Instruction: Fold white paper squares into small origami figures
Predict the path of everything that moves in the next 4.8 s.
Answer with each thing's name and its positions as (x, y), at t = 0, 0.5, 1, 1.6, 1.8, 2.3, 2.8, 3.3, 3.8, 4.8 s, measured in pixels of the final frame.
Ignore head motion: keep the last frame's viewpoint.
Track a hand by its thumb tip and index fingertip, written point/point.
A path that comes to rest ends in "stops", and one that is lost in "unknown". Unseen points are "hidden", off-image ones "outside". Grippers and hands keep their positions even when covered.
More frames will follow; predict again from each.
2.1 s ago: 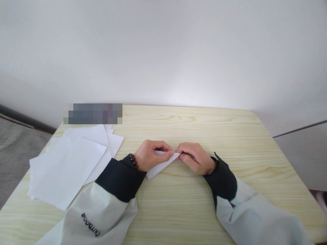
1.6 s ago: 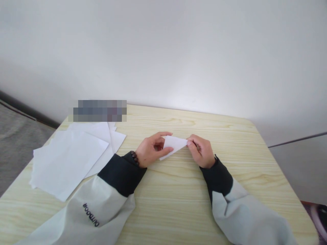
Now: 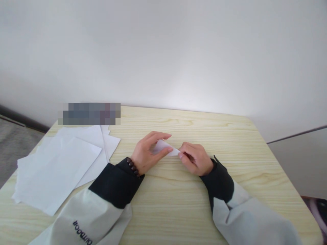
small folded white paper: (164, 148) (161, 152) (162, 153) (163, 153) (165, 152) (172, 146) (174, 144) (176, 146) stops
left hand: (171, 148)/(171, 137) (174, 153)/(174, 154) (173, 152)/(172, 154) (174, 153)/(172, 156) (173, 153)/(174, 149) (171, 150)/(169, 145) (170, 147)/(157, 142) (170, 146)/(164, 143) (170, 146)/(165, 143) (171, 148)/(169, 146)
right hand: (181, 155)/(181, 159) (177, 156)/(178, 161) (180, 157)/(177, 160) (178, 159)/(176, 161) (179, 155)/(179, 159) (180, 148)/(179, 147) (182, 148)/(181, 146) (182, 150)/(180, 146) (182, 150)/(179, 149) (182, 150)/(178, 149)

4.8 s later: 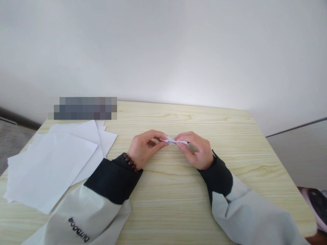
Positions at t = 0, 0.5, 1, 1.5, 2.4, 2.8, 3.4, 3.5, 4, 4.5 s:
right hand: (181, 145)/(177, 144) (180, 144)/(176, 144) (178, 145)/(175, 145) (177, 146)/(175, 144) (178, 143)/(177, 142) (177, 143)/(177, 142) (176, 144)/(177, 141) (176, 144)/(177, 142) (176, 145)/(177, 140) (178, 142)/(179, 135)

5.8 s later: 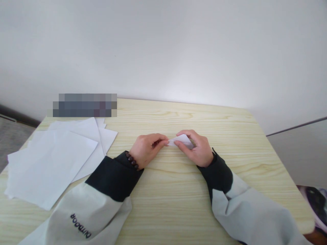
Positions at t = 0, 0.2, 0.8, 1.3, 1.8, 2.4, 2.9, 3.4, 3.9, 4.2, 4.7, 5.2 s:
small folded white paper: (178, 139) (178, 139) (178, 139) (178, 139) (178, 138) (174, 129) stops
left hand: (168, 142)/(168, 143) (169, 143)/(169, 143) (170, 144)/(168, 146) (170, 142)/(170, 144) (169, 141)/(168, 144) (165, 133)/(162, 135) (165, 134)/(162, 135) (166, 134)/(163, 136) (167, 135)/(163, 137) (168, 136)/(164, 132) (169, 139)/(165, 131) (169, 138)/(166, 127)
right hand: (177, 143)/(178, 137) (177, 143)/(178, 136) (176, 144)/(177, 137) (177, 143)/(177, 136) (178, 142)/(177, 134) (186, 132)/(181, 129) (183, 133)/(179, 129) (183, 135)/(177, 131) (183, 135)/(178, 130) (184, 134)/(180, 127) (181, 136)/(179, 124) (178, 138)/(178, 125)

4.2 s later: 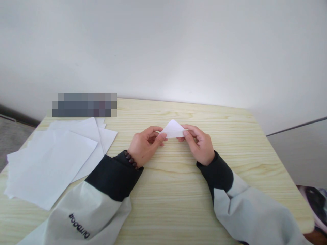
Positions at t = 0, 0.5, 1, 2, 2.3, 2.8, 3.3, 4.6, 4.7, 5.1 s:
small folded white paper: (173, 130) (173, 130) (173, 130) (170, 131) (168, 132) (170, 134) (174, 141) (170, 137) (170, 137) (167, 140)
left hand: (168, 135)/(164, 132) (169, 138)/(165, 130) (169, 137)/(166, 127) (170, 139)/(165, 126) (167, 138)/(165, 125) (168, 138)/(167, 125) (168, 144)/(176, 131) (166, 138)/(170, 128) (164, 137)/(170, 128) (169, 138)/(166, 130)
right hand: (184, 133)/(180, 127) (181, 136)/(179, 124) (178, 138)/(178, 125) (177, 140)/(177, 130) (177, 140)/(176, 132) (179, 140)/(175, 134) (178, 141)/(175, 135) (181, 140)/(175, 136) (181, 140)/(175, 136) (180, 143)/(171, 141)

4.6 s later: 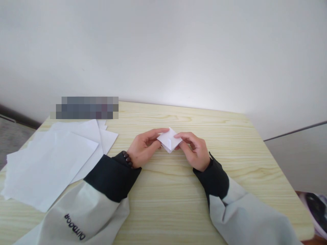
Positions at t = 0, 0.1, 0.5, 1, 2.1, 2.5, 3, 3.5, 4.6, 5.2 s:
small folded white paper: (169, 140) (169, 140) (166, 143) (168, 141) (168, 141) (169, 140) (166, 148) (167, 144) (167, 141) (171, 143)
left hand: (166, 140)/(169, 131) (164, 139)/(169, 130) (168, 140)/(165, 133) (171, 145)/(169, 136) (172, 145)/(169, 142) (170, 142)/(169, 142) (167, 138)/(167, 138) (168, 138)/(168, 135) (172, 146)/(169, 145) (168, 141)/(168, 150)
right hand: (180, 142)/(175, 138) (180, 143)/(174, 139) (180, 145)/(171, 143) (177, 140)/(176, 137) (178, 140)/(176, 139) (179, 139)/(178, 138) (174, 145)/(172, 145) (175, 142)/(175, 142) (177, 140)/(177, 141) (178, 140)/(177, 143)

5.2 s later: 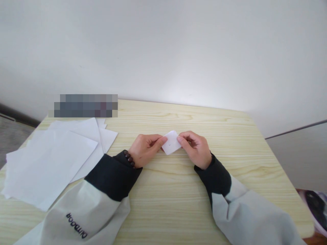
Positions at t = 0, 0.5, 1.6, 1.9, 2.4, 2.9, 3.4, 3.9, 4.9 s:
small folded white paper: (171, 142) (167, 151) (173, 148) (174, 149) (171, 143) (174, 142) (172, 141) stops
left hand: (169, 139)/(169, 148) (169, 139)/(169, 141) (170, 143)/(170, 146) (170, 145)/(170, 147) (168, 139)/(168, 137) (167, 147)/(169, 141) (162, 146)/(168, 139) (164, 148)/(168, 141) (167, 145)/(168, 145)
right hand: (179, 139)/(178, 142) (174, 145)/(173, 149) (179, 140)/(177, 142) (178, 139)/(177, 143) (178, 139)/(176, 134) (180, 138)/(176, 137) (183, 148)/(174, 136) (180, 146)/(174, 137) (177, 145)/(174, 143)

